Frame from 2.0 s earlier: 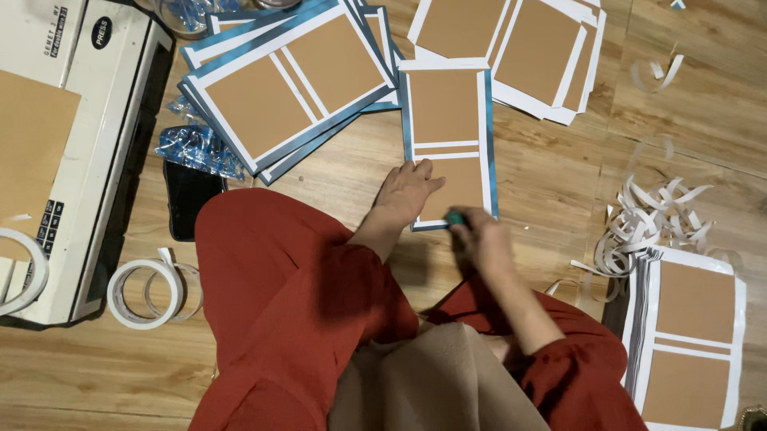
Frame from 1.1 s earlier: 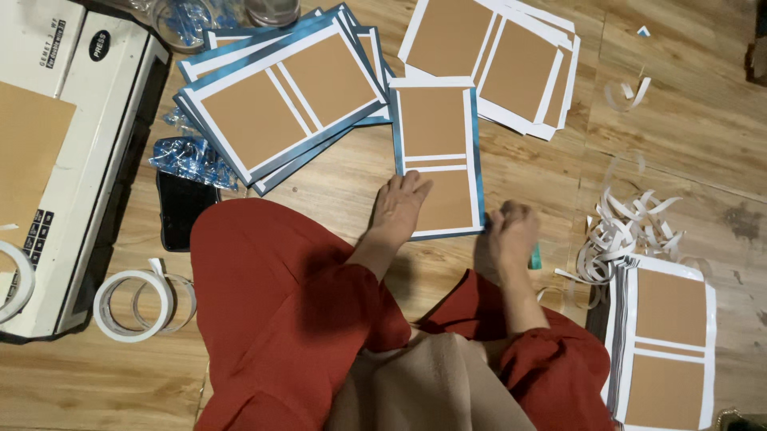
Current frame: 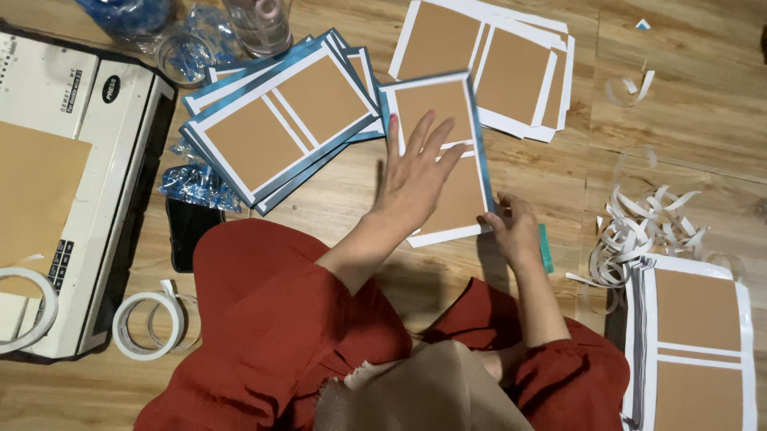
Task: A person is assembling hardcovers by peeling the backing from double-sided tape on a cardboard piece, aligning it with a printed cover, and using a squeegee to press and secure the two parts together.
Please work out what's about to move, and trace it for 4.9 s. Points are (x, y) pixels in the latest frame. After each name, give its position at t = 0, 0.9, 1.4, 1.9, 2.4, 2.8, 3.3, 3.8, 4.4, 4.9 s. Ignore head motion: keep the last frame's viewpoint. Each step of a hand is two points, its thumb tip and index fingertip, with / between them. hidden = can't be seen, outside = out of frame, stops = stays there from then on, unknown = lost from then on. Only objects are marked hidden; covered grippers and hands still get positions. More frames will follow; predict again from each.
blue-edged cardboard hardcover: (439, 158) (434, 154) (434, 156) (436, 155) (435, 155) (436, 157) (433, 170) (427, 166) stops
small green squeegee: (545, 248) (545, 248) (545, 248) (545, 248) (545, 248) (545, 248) (545, 248) (545, 248) (545, 248) (525, 238)
left hand: (439, 178)/(459, 149) (404, 222)/(410, 190) (404, 224)/(409, 191) (405, 222)/(411, 190) (405, 222)/(411, 190) (406, 223)/(411, 188) (427, 247)/(416, 208) (415, 222)/(412, 230) (415, 238)/(417, 219) (412, 231)/(414, 225)
right hand: (483, 216)/(494, 199) (419, 243)/(419, 238) (444, 234)/(445, 230) (426, 244)/(423, 240) (432, 238)/(430, 232) (629, 216)/(630, 206) (476, 213)/(480, 213) (436, 255)/(445, 221) (445, 237)/(453, 214) (513, 242)/(532, 229)

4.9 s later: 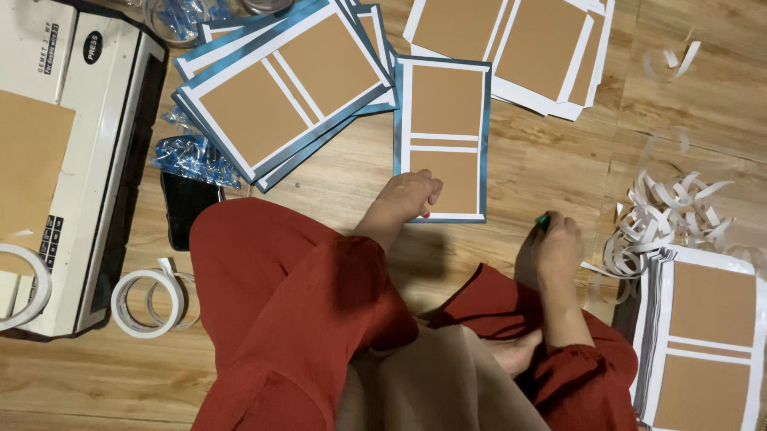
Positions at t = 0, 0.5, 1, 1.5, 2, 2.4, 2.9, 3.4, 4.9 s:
blue-edged cardboard hardcover: (442, 141) (445, 138) (444, 138) (441, 142) (443, 142) (459, 160) (337, 106) (264, 112) (263, 115)
small green squeegee: (543, 223) (514, 214) (488, 206) (524, 219) (562, 233) stops
cardboard hardcover with white flaps: (500, 30) (500, 30) (500, 30) (500, 30) (500, 30) (500, 30) (500, 30) (506, 26) (443, 171)
left hand: (424, 212)/(427, 205) (421, 213)/(425, 208) (440, 177)/(438, 184) (445, 158)/(439, 178) (412, 170)/(397, 156) (421, 192)/(419, 179) (280, 69)/(296, 40) (315, 148)/(311, 131) (418, 211)/(419, 201)
right hand: (530, 227)/(552, 214) (399, 227)/(408, 226) (485, 218)/(499, 213) (394, 228)/(399, 227) (499, 214)/(517, 207) (479, 214)/(484, 219) (434, 174)/(427, 166) (544, 100)/(536, 106) (442, 230)/(452, 208)

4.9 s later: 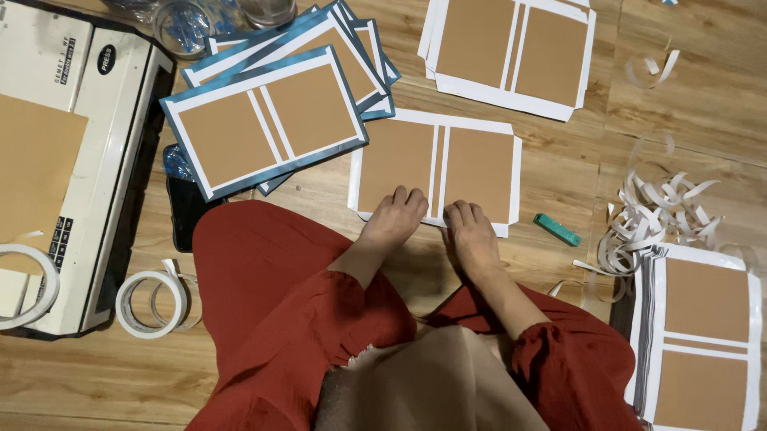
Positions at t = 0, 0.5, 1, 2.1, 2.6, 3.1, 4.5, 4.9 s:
small green squeegee: (556, 229) (556, 229) (556, 229) (556, 229) (556, 229) (556, 229) (556, 229) (516, 228)
cardboard hardcover with white flaps: (437, 171) (438, 160) (438, 163) (456, 170) (456, 170) (457, 169) (459, 158) (462, 158)
left hand: (415, 212)/(416, 202) (414, 213)/(416, 195) (384, 204)/(382, 190) (395, 209)/(408, 182) (389, 206)/(407, 181) (386, 205)/(410, 176) (426, 214)/(423, 198) (429, 214)/(419, 173)
right hand: (439, 230)/(448, 208) (449, 215)/(457, 196) (500, 214)/(501, 197) (407, 230)/(408, 229) (402, 229)/(403, 228) unknown

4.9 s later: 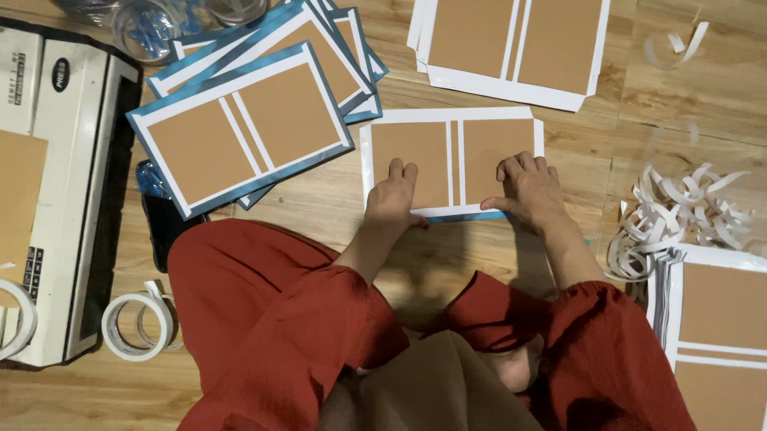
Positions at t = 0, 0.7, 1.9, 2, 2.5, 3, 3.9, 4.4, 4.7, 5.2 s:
small green squeegee: (519, 236) (436, 235) (531, 198) (533, 195) (446, 208) (583, 220) stops
cardboard hardcover with white flaps: (454, 164) (451, 162) (451, 163) (449, 162) (451, 162) (454, 189) (430, 194) (430, 206) (453, 182) (465, 179)
left hand: (421, 222)/(410, 177) (412, 206)/(406, 177) (404, 193)/(401, 185) (402, 193)/(400, 187) (399, 190)/(402, 184) (404, 224)/(408, 216) (410, 279)/(427, 256) (396, 257)/(376, 221) (393, 257)/(363, 209) (385, 210)/(396, 180)
right hand: (485, 206)/(505, 179) (460, 254)/(445, 223) (525, 209)/(541, 204) (525, 209)/(540, 205) (452, 226)/(458, 221) (522, 212)/(530, 223) (465, 195)/(487, 209) (469, 213)/(488, 219) (517, 183)/(537, 165) (405, 216)/(408, 212)

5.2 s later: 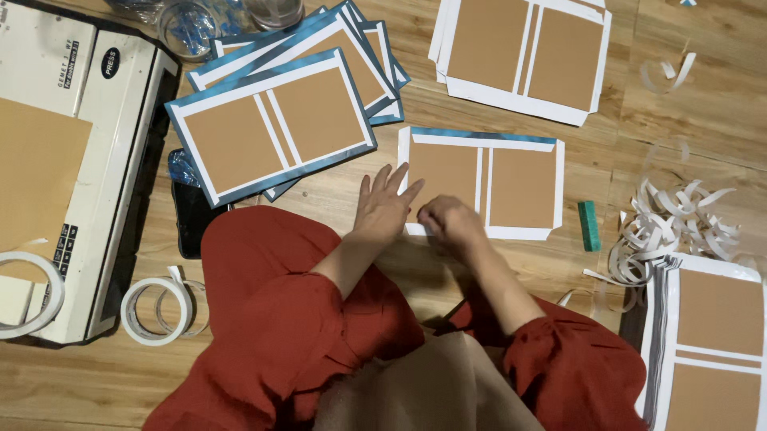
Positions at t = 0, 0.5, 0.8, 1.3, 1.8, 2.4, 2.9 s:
cardboard hardcover with white flaps: (483, 183) (486, 183) (484, 186) (484, 185) (486, 186) (468, 189) (472, 201)
white tape backing strip: (497, 232) (497, 232) (497, 232) (493, 234) (724, 275) hidden hidden
left hand: (406, 209)/(418, 182) (407, 216)/(420, 186) (407, 217)/(419, 186) (406, 216)/(419, 186) (398, 215)/(421, 183) (411, 247)/(406, 191) (445, 219)/(446, 207)
right hand: (425, 216)/(428, 212) (419, 234)/(421, 231) (418, 233)/(424, 232) (431, 234)/(433, 229) (762, 299)/outside (535, 191)/(549, 206) (529, 214)/(545, 216)

